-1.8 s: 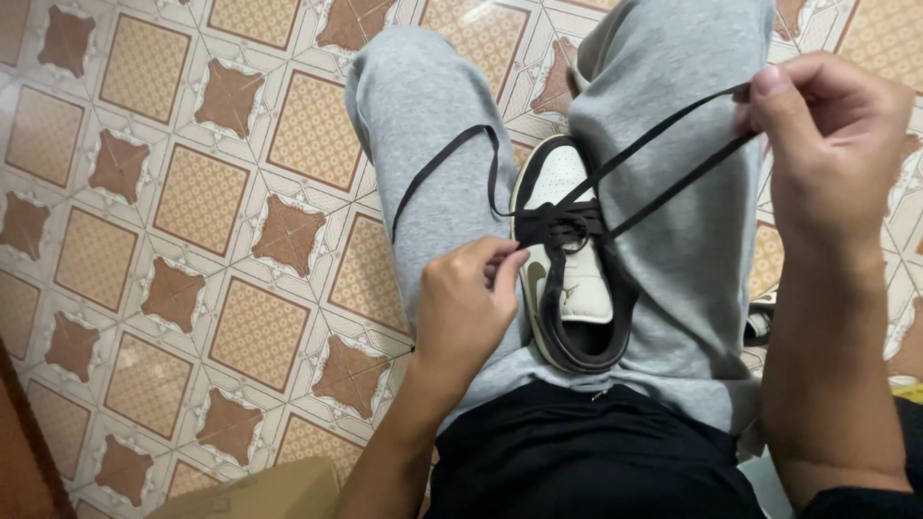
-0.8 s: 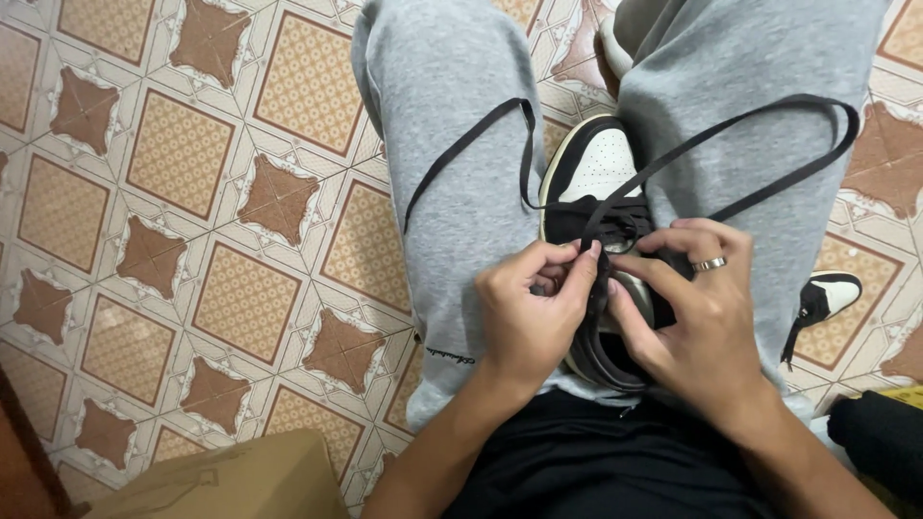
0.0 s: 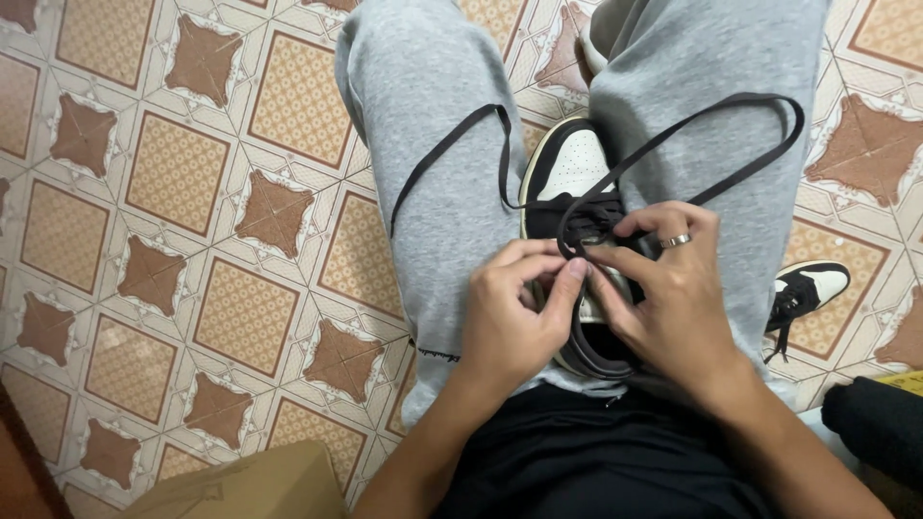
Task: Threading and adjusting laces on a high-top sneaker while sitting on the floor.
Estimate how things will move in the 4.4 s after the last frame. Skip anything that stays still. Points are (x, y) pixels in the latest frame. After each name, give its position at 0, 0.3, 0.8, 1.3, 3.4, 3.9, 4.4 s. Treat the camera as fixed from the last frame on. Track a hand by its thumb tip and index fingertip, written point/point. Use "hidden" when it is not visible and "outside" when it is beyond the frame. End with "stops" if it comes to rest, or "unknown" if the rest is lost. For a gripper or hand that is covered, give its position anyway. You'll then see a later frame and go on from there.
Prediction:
black and white sneaker: (584, 242) (587, 243) (591, 247) (592, 253) (597, 265) (600, 266) (634, 295)
flat black shoelace: (581, 221) (592, 220) (595, 219) (588, 231) hidden hidden (624, 251)
left hand: (579, 270)/(573, 262) (594, 299)/(578, 258) (577, 282)/(579, 259) (574, 293)/(572, 259) (572, 285)/(580, 255) (585, 288)/(597, 250) (636, 365)/(647, 363)
right hand: (591, 271)/(591, 253) (596, 271)/(592, 252) (606, 264)/(612, 280) (702, 340)/(698, 329) unknown

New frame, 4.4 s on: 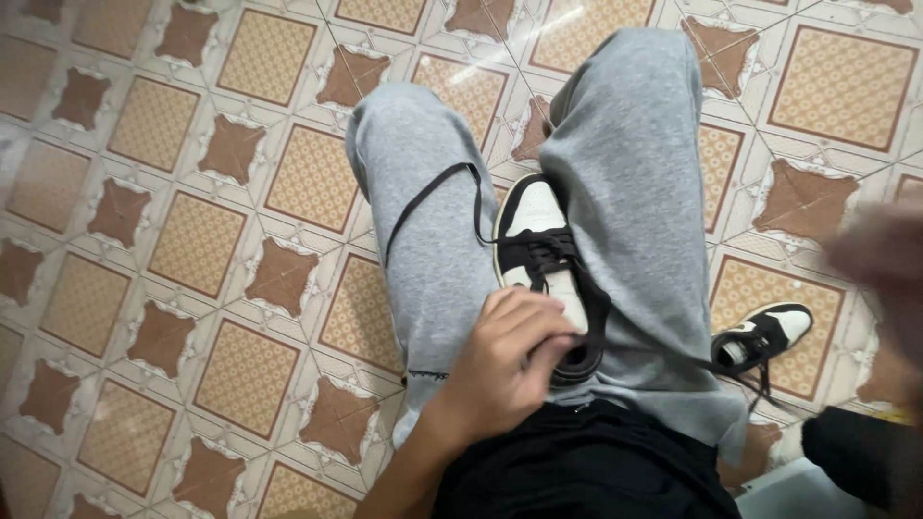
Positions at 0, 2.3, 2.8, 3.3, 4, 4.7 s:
flat black shoelace: (547, 252) hidden (555, 221) (547, 259) (531, 280) (536, 278)
left hand: (566, 341)/(573, 337) (566, 275)/(555, 251) (532, 223)/(543, 202) (440, 240)/(446, 206) (351, 267)/(340, 250) (467, 352)/(446, 351)

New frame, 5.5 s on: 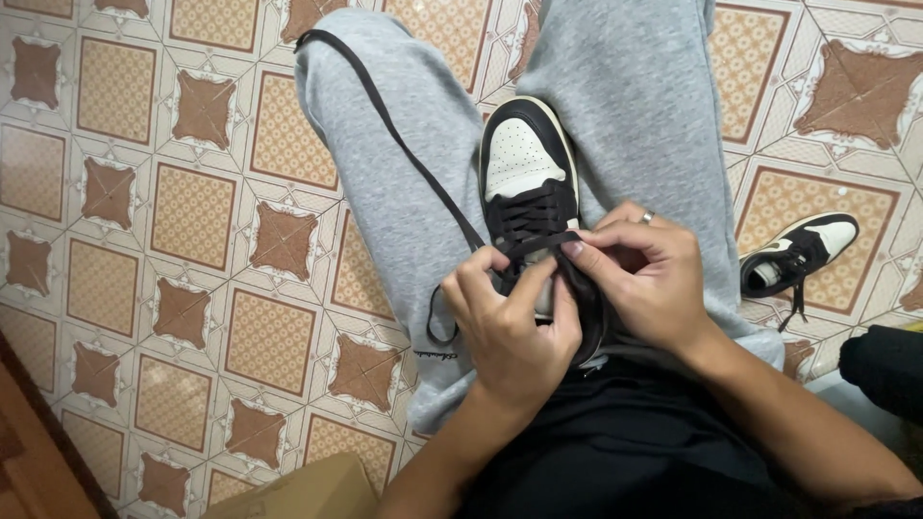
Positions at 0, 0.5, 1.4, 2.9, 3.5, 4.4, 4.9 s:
black and white sneaker: (537, 231) (539, 228) (540, 228) (549, 227) (550, 226) (550, 223) (552, 216)
flat black shoelace: (531, 235) (533, 233) (538, 227) (545, 227) (547, 224) (547, 220) (526, 253)
left hand: (559, 270)/(555, 266) (551, 267)/(549, 254) (561, 248)/(548, 257) (446, 457)/(445, 475) (362, 492)/(356, 508) outside unknown
right hand: (569, 246)/(572, 245) (573, 276)/(568, 243) (569, 258)/(575, 236) (583, 252)/(579, 225) (588, 245)/(589, 221) (590, 240)/(586, 216) (589, 240)/(574, 208)

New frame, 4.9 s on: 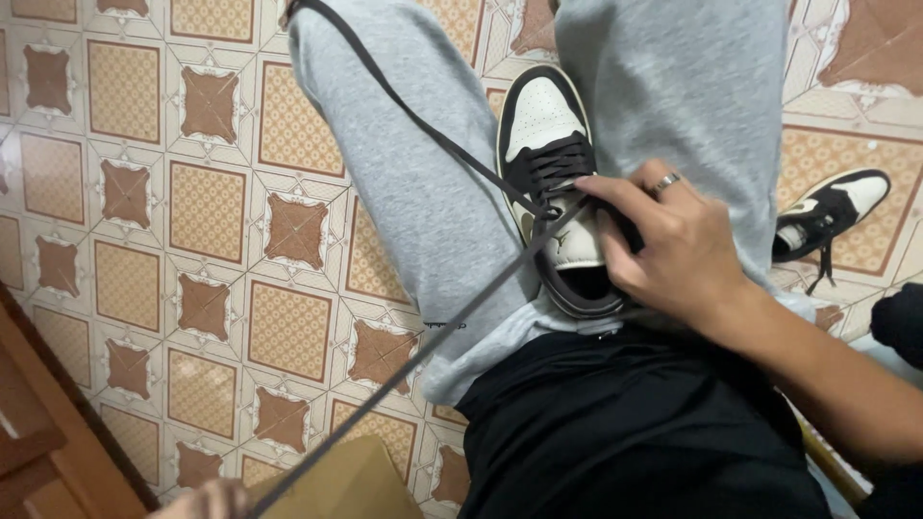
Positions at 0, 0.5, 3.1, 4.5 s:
black and white sneaker: (562, 192) (560, 230) (541, 218) (538, 213)
flat black shoelace: (538, 231) (500, 292) (560, 205) (555, 205)
right hand: (601, 215)/(585, 183) (511, 283)/(516, 297) outside (598, 229)/(624, 238)

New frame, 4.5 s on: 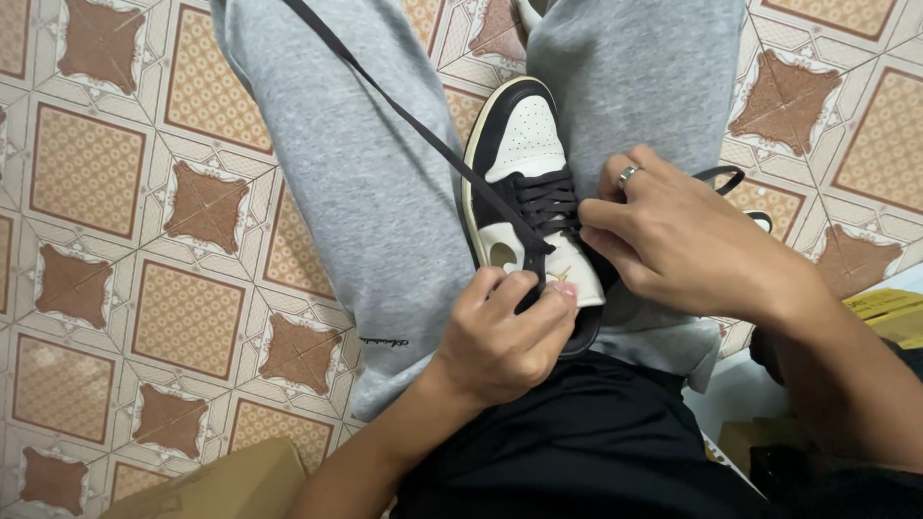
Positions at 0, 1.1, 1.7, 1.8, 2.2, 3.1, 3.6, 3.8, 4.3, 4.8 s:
left hand: (565, 290)/(569, 290) (574, 291)/(569, 298) (572, 287)/(570, 286) (572, 287)/(571, 286) (572, 288)/(571, 289) (564, 284)/(551, 299) (563, 288)/(552, 301) (563, 286)/(553, 300) (563, 282)/(565, 281) (559, 274)/(559, 281)
right hand: (591, 237)/(614, 249) (608, 221)/(612, 215) (620, 236)/(618, 225) (608, 233)/(605, 226) (589, 229)/(586, 221) (593, 221)/(591, 215) (575, 229)/(577, 221) (570, 225)/(583, 215) (580, 220)/(587, 210) (585, 217)/(575, 214)

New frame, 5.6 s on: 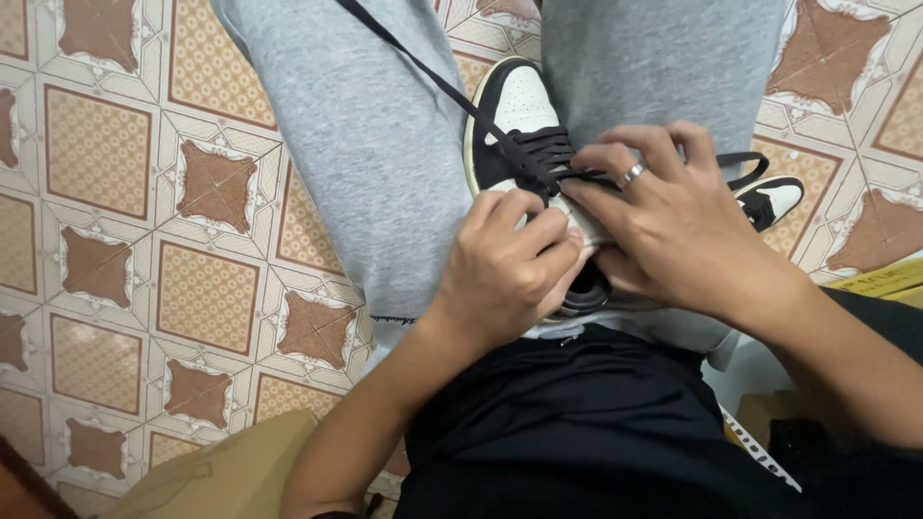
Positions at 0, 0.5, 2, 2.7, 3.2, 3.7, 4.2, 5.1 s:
black and white sneaker: (535, 187) (549, 185) (559, 184) (559, 189) (564, 188) (561, 192) (556, 196) (550, 195)
flat black shoelace: (545, 161) (563, 151) (561, 160) (565, 162) (572, 162) (588, 160) (580, 171) (557, 173)
left hand: (580, 244)/(571, 242) (574, 231)/(562, 180) (536, 205)/(542, 196) (544, 208)/(543, 204) (551, 196)/(547, 199) (534, 224)/(549, 223) (456, 223)/(469, 212) (384, 209)/(383, 197)
right hand: (608, 237)/(572, 174) (596, 211)/(568, 166) (609, 225)/(583, 194) (612, 226)/(591, 201) (611, 224)/(589, 190) (609, 223)/(584, 180) (594, 231)/(579, 176) (645, 187)/(613, 167)

